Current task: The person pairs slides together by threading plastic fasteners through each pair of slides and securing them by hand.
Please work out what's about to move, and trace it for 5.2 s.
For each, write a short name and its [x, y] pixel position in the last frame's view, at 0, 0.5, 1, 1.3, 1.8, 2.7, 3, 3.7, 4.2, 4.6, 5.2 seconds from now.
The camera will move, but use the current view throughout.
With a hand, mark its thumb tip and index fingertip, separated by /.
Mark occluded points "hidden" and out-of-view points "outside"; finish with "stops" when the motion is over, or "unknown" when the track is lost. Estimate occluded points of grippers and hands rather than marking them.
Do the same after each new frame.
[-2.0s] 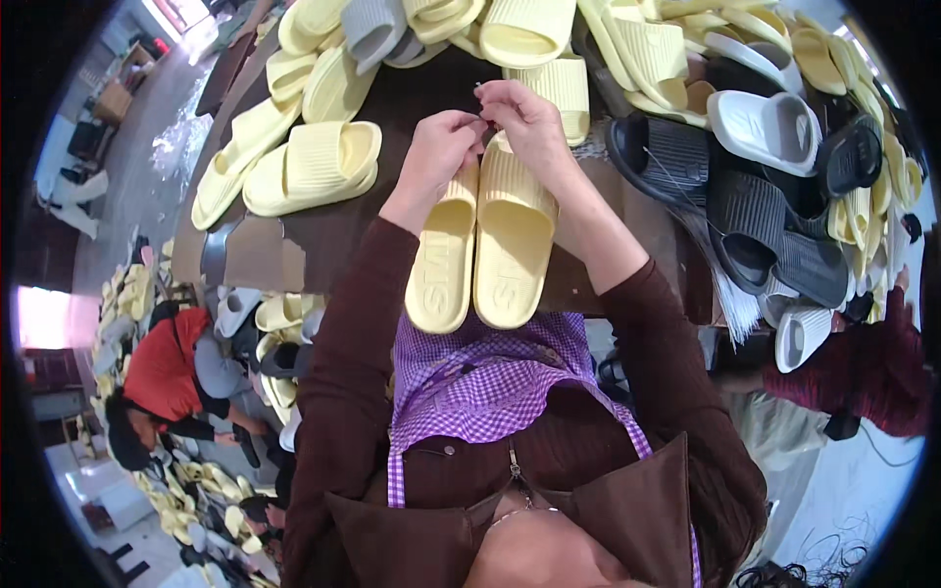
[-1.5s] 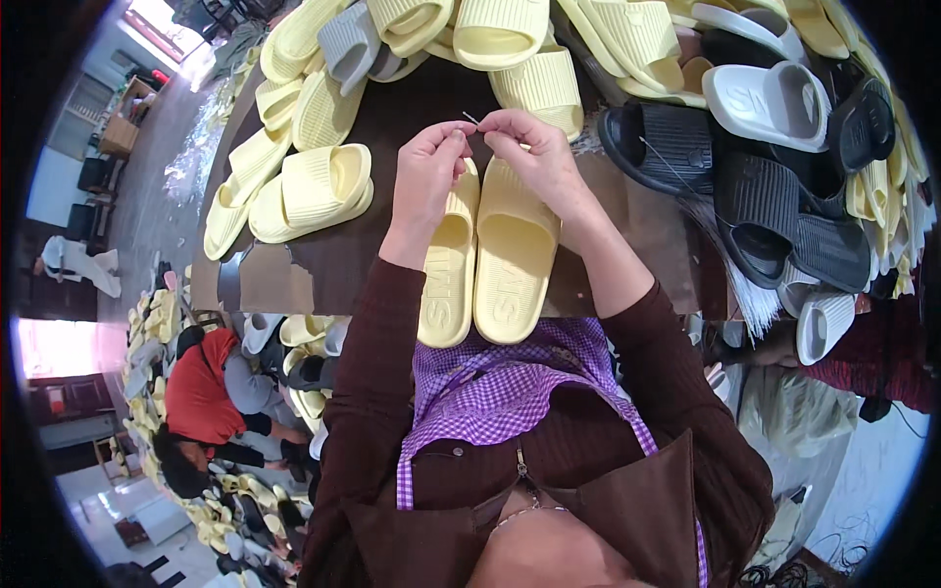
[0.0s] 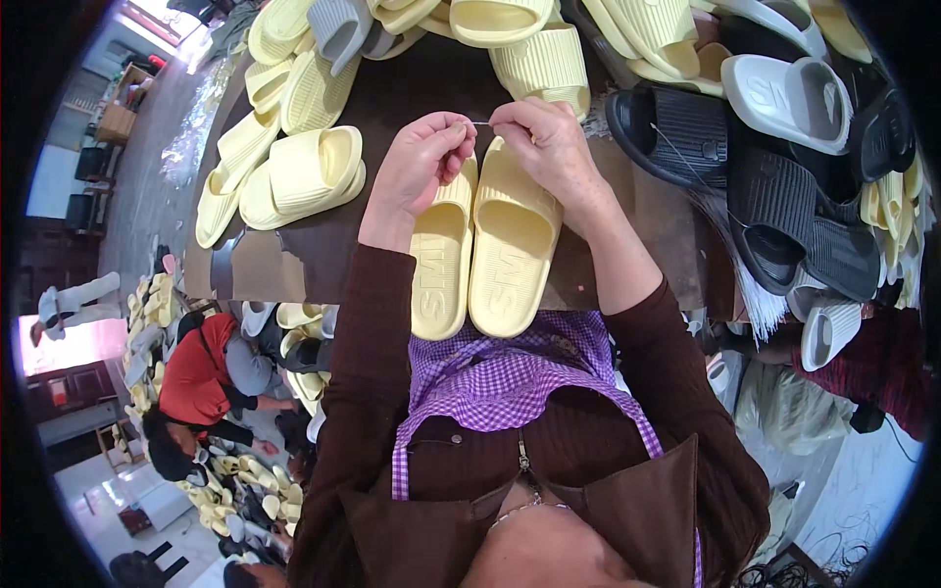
pale yellow slide: [443, 250] [443, 250] [443, 250] [443, 250] [443, 250] [443, 250] [443, 250] [443, 250] [443, 250] [443, 250] [445, 228]
pale yellow slide: [513, 241] [513, 241] [513, 241] [513, 241] [513, 241] [513, 241] [513, 241] [513, 241] [513, 241] [513, 241] [526, 219]
right hand: [505, 128]/[501, 123] [504, 130]/[501, 125] [507, 129]/[501, 123] [507, 130]/[499, 124] [502, 130]/[498, 124] [502, 135]/[498, 129] [504, 132]/[500, 127] [496, 137]/[492, 130] [554, 135]/[546, 113] [574, 318]/[554, 306] [568, 281]/[559, 271]

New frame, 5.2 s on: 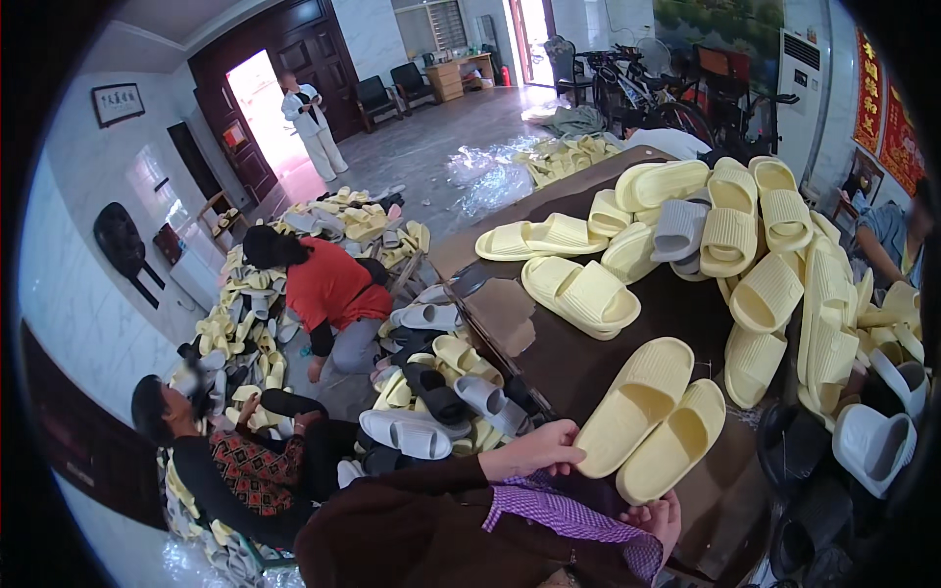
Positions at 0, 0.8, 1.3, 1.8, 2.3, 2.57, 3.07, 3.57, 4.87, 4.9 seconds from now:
pale yellow slide: [635, 404] [661, 372] [757, 403] hidden hidden hidden hidden hidden hidden hidden
pale yellow slide: [673, 441] [700, 409] [720, 414] hidden hidden hidden hidden hidden hidden hidden
black slide: hidden hidden hidden hidden [692, 243] [692, 243] [692, 243] [531, 374] [535, 337] [538, 346]
black slide: hidden hidden hidden hidden [705, 276] [705, 276] [705, 276] [573, 364] [695, 405] [702, 411]
left hand: [584, 451]/[581, 446] [608, 465]/[614, 444] [612, 434]/[620, 430] [605, 406]/[610, 407] [650, 359]/[684, 306] [610, 349]/[703, 185] [572, 264]/[594, 166] [493, 254]/[517, 204] [452, 314]/[446, 303] [459, 314]/[457, 303]
right hand: [661, 496]/[660, 488] [638, 473]/[646, 451] [705, 484]/[713, 466] unknown

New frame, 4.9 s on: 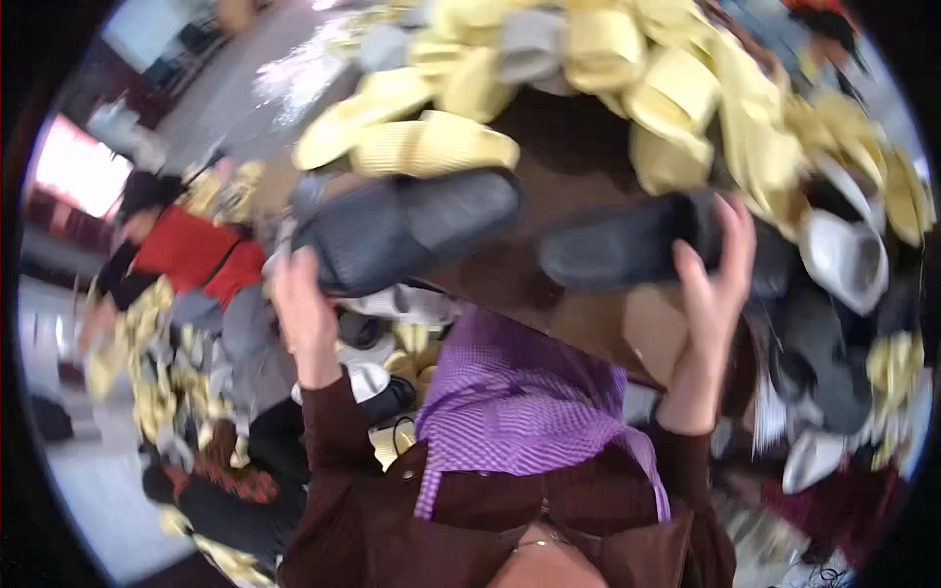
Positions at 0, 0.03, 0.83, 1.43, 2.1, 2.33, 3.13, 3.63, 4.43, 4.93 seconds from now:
black slide: [404, 228] [411, 239] [512, 276] [531, 315] [540, 268] [547, 266] [535, 269] stops
black slide: [632, 243] [644, 248] [606, 261] stops
thin plastic fastener: hidden hidden hidden hidden hidden [712, 287] [699, 337] [640, 311] [567, 315] [572, 304]
left hand: [299, 254]/[291, 243] [306, 250]/[300, 236] [498, 169]/[495, 147] [509, 271]/[510, 239] [519, 234]/[517, 201] [517, 241]/[512, 208] [647, 334]/[651, 329] [522, 284]/[525, 279] [487, 336]/[495, 327] [517, 319]/[523, 312]
right hand: [691, 249]/[719, 202] [697, 252]/[723, 203] [657, 305]/[657, 273] [691, 370]/[696, 361] [709, 271]/[706, 269] [706, 282]/[702, 280] [743, 346]/[736, 341] [753, 355]/[750, 350] [638, 334]/[643, 321] [611, 320]/[612, 308]

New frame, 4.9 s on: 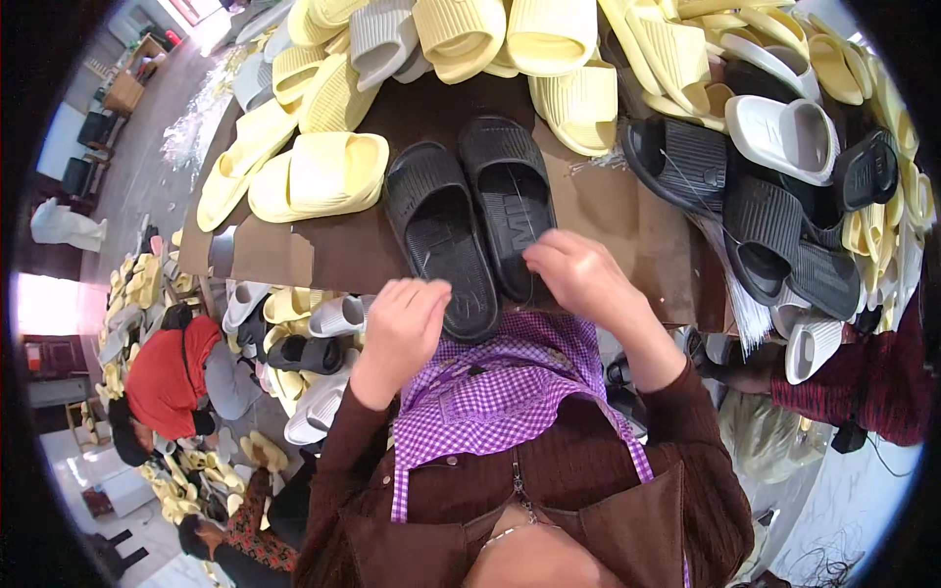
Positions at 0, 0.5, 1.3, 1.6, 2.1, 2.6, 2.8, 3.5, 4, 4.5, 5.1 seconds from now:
thin plastic fastener: [493, 265] [496, 234] [515, 228] [514, 229] [501, 252] [506, 274] [510, 282] [488, 259] [482, 261] [483, 237] [491, 238]
left hand: [441, 299]/[444, 290] [454, 223]/[457, 214] [455, 215]/[458, 213] [457, 214]/[458, 211] [455, 226]/[456, 226] [460, 245]/[460, 246] [456, 247]/[454, 248] [452, 241]/[451, 237] [454, 262]/[450, 226] [460, 240]/[454, 239] [458, 236]/[452, 237]
right hand: [540, 268]/[537, 255] [531, 203]/[506, 177] [567, 183]/[544, 162] [556, 143]/[547, 132] [523, 140]/[525, 137] [552, 143]/[550, 137] [577, 223]/[574, 211] [532, 245]/[522, 225] [524, 236]/[508, 203] [552, 244]/[525, 207] [532, 142]/[534, 133]

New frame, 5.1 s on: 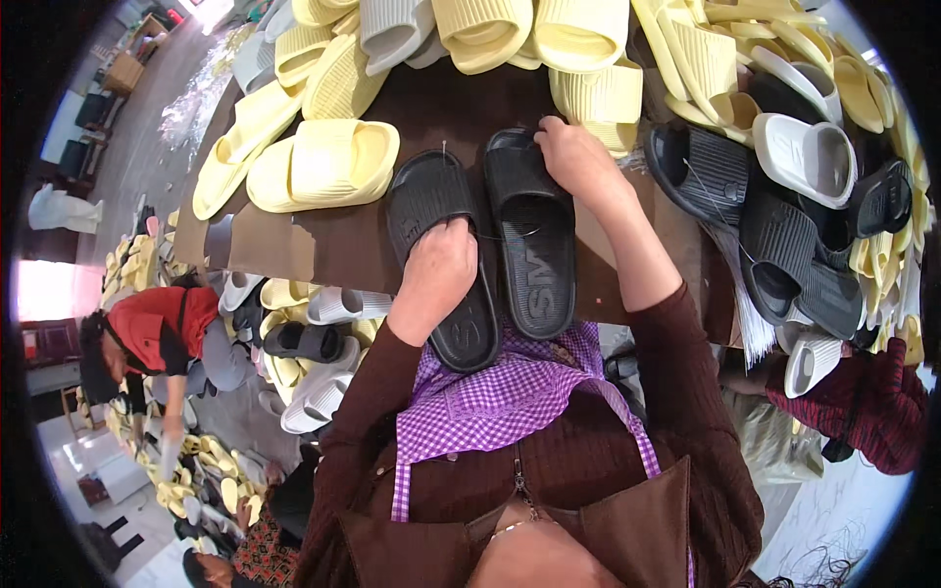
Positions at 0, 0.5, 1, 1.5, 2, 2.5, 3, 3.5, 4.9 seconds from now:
left hand: [467, 236]/[460, 236] [467, 235]/[462, 239] [468, 234]/[463, 236] [467, 159]/[466, 143] [493, 138]/[497, 140] [488, 139]/[493, 138] [497, 144]/[505, 147] [496, 145]/[504, 149] [401, 315]/[405, 323]
right hand: [547, 138]/[548, 128] [512, 117]/[503, 107] [461, 141]/[454, 136] [495, 127]/[487, 120] [532, 135]/[525, 127] [528, 147]/[522, 138] [532, 148]/[527, 143] [528, 150]/[523, 146] [605, 305]/[609, 295]

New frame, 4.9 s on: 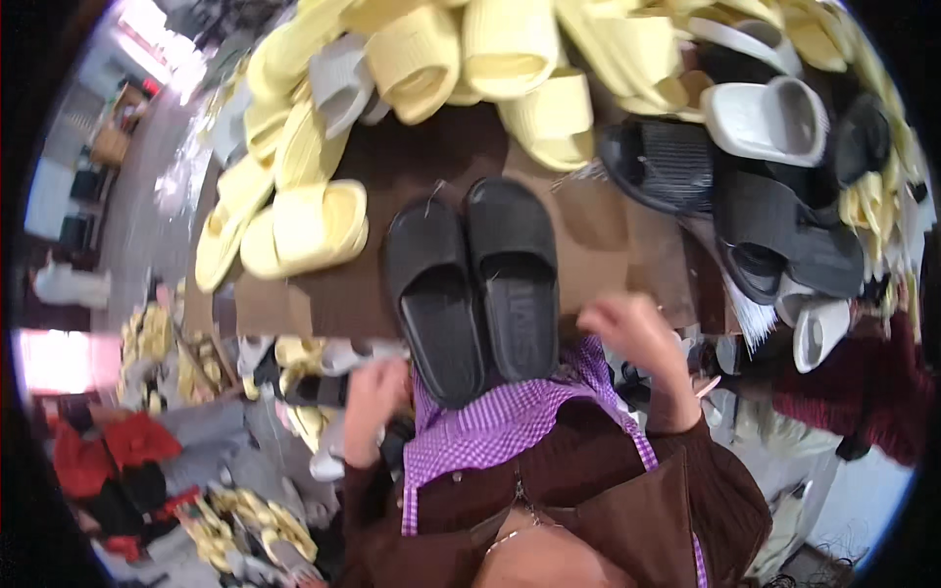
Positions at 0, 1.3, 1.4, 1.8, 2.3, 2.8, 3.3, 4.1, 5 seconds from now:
black slide: [435, 298] outside outside outside outside [783, 7] [783, 7] hidden hidden
black slide: [513, 279] outside hidden outside hidden [812, 3] [812, 3] hidden hidden
pale yellow ribbed slide: [279, 241] [279, 241] [279, 241] [279, 241] [279, 241] [293, 237] [302, 250] [352, 251] [305, 307]
pale yellow ribbed slide: [319, 223] [319, 223] [319, 223] [319, 223] [319, 223] [343, 215] [371, 234] [434, 273] [560, 285]
left hand: [396, 363]/[402, 369] [484, 291]/[498, 284] [478, 296]/[491, 292] [439, 326]/[452, 322] [263, 266]/[244, 260] [251, 247]/[253, 250] [249, 262]/[262, 261] [279, 236]/[291, 238] [224, 243]/[237, 238]
right hand: [583, 322]/[587, 311] [783, 60]/[771, 55] [820, 8]/[810, 6] [785, 18]/[791, 9] outside [373, 203]/[377, 198] [417, 217]/[418, 221] [500, 281]/[504, 283] [619, 218]/[610, 207]

